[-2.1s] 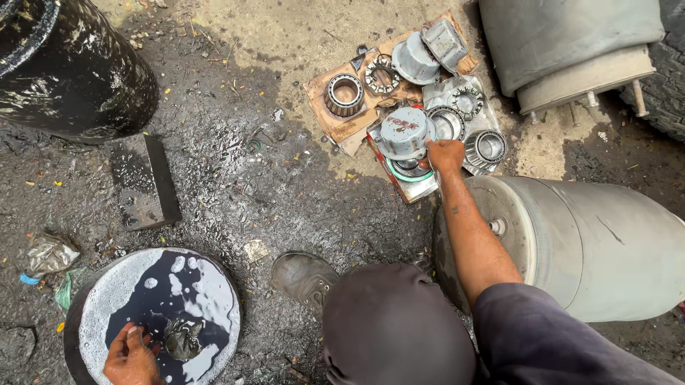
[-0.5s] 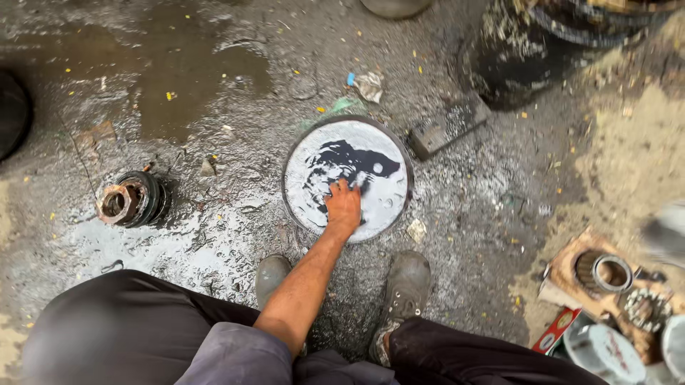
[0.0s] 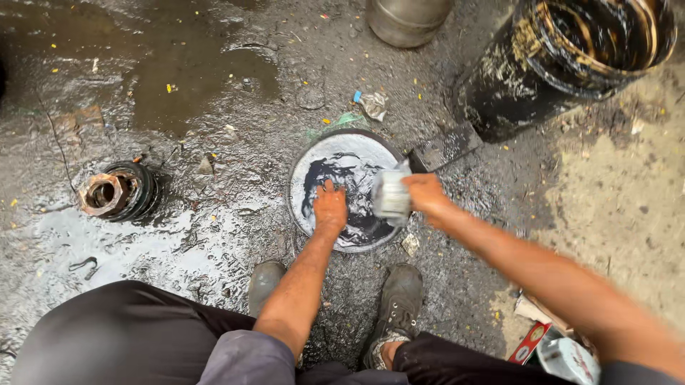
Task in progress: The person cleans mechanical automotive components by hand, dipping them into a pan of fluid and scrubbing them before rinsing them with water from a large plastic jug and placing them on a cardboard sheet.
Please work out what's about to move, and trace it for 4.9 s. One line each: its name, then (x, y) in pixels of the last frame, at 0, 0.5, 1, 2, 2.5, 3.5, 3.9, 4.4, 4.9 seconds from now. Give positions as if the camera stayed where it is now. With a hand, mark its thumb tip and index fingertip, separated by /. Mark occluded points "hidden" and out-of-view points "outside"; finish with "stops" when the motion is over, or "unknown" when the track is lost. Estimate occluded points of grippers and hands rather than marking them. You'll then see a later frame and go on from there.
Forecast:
grey metal hub cap with red lettering: (392, 195) (377, 192) (369, 189) (376, 196) (387, 180) (385, 189) (381, 190) (386, 187) (380, 180)
dark wet scrubbing rag: (330, 187) (376, 177) (358, 157) (363, 168) (356, 181) (373, 171) (360, 167) (354, 185) (349, 173)
left hand: (341, 200)/(342, 192) (375, 186)/(372, 169) (360, 162)/(361, 161) (354, 163)/(357, 164) (356, 190)/(351, 188) (368, 179)/(366, 167) (358, 175)/(358, 163) (357, 195)/(359, 189) (348, 169)/(348, 175)
right hand: (407, 184)/(399, 186) (389, 167)/(373, 172) (398, 164)/(382, 169) (401, 167)/(384, 168) (410, 170)/(388, 165) (410, 169)/(389, 168) (409, 171)/(388, 170) (417, 169)/(394, 165) (411, 161)/(390, 156)

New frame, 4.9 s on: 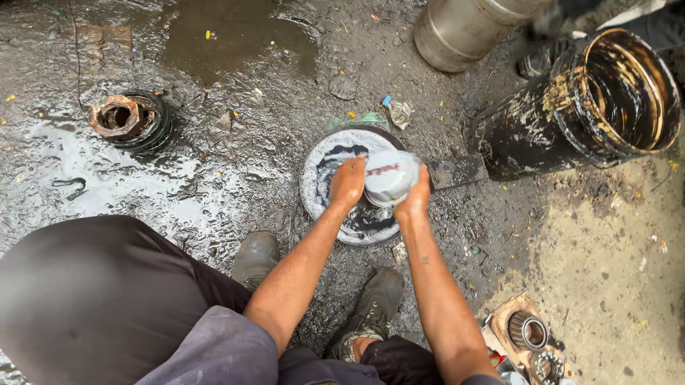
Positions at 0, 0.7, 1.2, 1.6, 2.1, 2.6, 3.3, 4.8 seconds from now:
grey metal hub cap with red lettering: (390, 178) (345, 172) (341, 172) (345, 181) (354, 179) (350, 170) (336, 169) (341, 173)
dark wet scrubbing rag: (361, 163) (372, 178) (379, 188) (354, 171) (366, 169) (375, 187) (359, 175) (354, 171)
left hand: (363, 158)/(359, 164) (329, 149)/(342, 151) (332, 150)/(344, 153) (341, 158)/(353, 164) (345, 156)/(355, 160) (349, 154)/(350, 144) (323, 150)/(334, 149) (332, 152)/(346, 154)
right hand: (424, 168)/(404, 158) (343, 217)/(352, 199) (376, 192)/(373, 179) (356, 176)/(352, 167) (380, 163)/(380, 156) (367, 198)/(373, 186) (357, 181)/(365, 169) (353, 193)/(363, 167)

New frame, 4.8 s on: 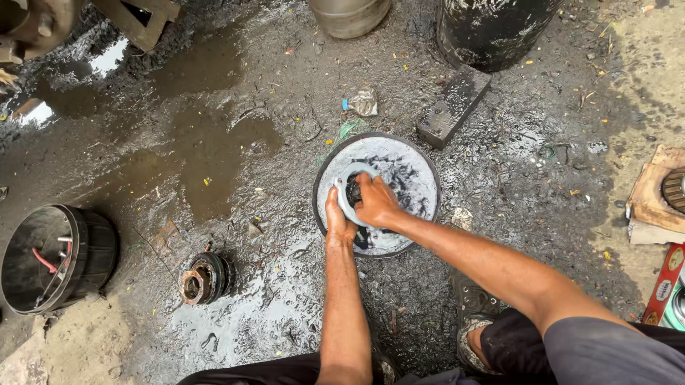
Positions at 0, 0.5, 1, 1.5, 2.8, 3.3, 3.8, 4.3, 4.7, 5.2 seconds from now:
grey metal hub cap with red lettering: (355, 194) (352, 197) (353, 200) (360, 202) (354, 194) (357, 193) (369, 193) (340, 189) (345, 188) (348, 189)
dark wet scrubbing rag: (354, 190) (348, 199) (354, 188) hidden (365, 193) (361, 191) (368, 196) (375, 200) (385, 199) (331, 189)
left hand: (333, 187)/(347, 177) (325, 190)/(340, 182) (333, 183)/(345, 176) (360, 183)/(362, 170) (331, 181)/(336, 172) (348, 181)/(348, 170) (374, 186)/(364, 165) (315, 183)/(325, 166) (318, 187)/(330, 175) (324, 183)/(330, 172)
right hand: (367, 207)/(361, 179) (365, 212)/(344, 206) (368, 200)/(351, 185) (376, 221)/(361, 207) (366, 186)/(365, 181) (364, 200)/(359, 188) (365, 205)/(359, 193) (389, 211)/(382, 190) (394, 208)/(383, 195) (330, 177)/(334, 172)

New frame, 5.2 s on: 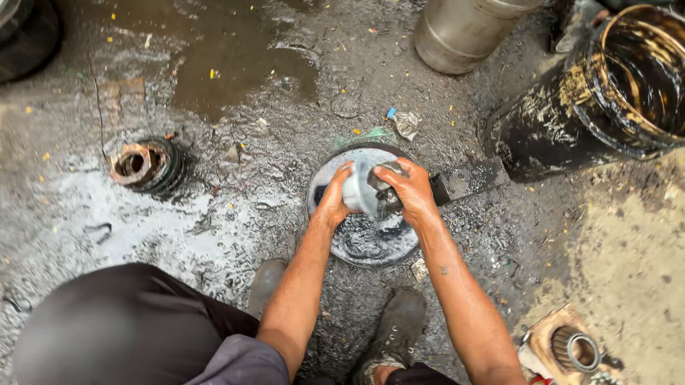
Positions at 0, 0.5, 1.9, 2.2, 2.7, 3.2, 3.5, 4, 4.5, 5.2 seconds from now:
grey metal hub cap with red lettering: (362, 187) (373, 190) (371, 180) (369, 183) (362, 174) (377, 180) (365, 173) (486, 239) outside outside
dark wet scrubbing rag: (386, 184) (372, 182) (399, 181) (400, 200) (396, 221) stops
left hand: (348, 168)/(355, 162) (371, 171)/(361, 176) (382, 201)/(364, 162) (380, 194)/(355, 158) (346, 162)/(359, 159) (383, 175)/(383, 166) (390, 187)/(385, 155) (368, 172)/(356, 151) (386, 180)/(369, 164) (383, 181)/(366, 168)
right hand: (378, 171)/(381, 169) (369, 173)/(377, 172) (398, 178)/(403, 174) (406, 184)/(402, 189) (399, 187)/(403, 181) (412, 171)/(407, 181) (410, 189)/(408, 200) (565, 278)/(557, 287) outside outside

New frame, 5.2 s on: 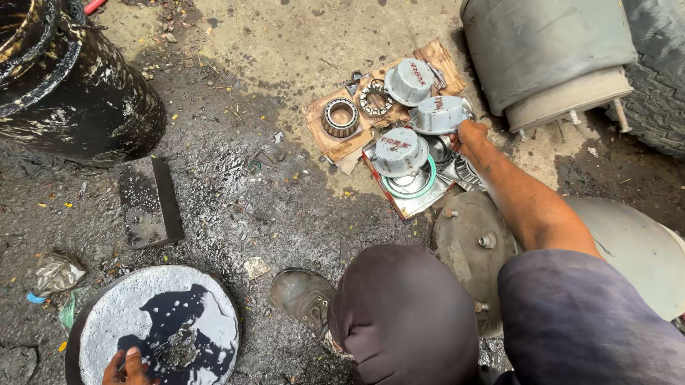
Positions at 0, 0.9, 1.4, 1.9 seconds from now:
grey metal hub cap with red lettering: (410, 81) (419, 79) (441, 57) hidden
dark wet scrubbing rag: (180, 348) (180, 348) (180, 348) outside
left hand: (134, 336)/(117, 349) (142, 360)/(132, 363) (144, 350)/(135, 342) (171, 363)/(150, 359)
right hand: (458, 123)/(451, 126) (400, 88)/(393, 90) (395, 74)/(390, 80) unknown

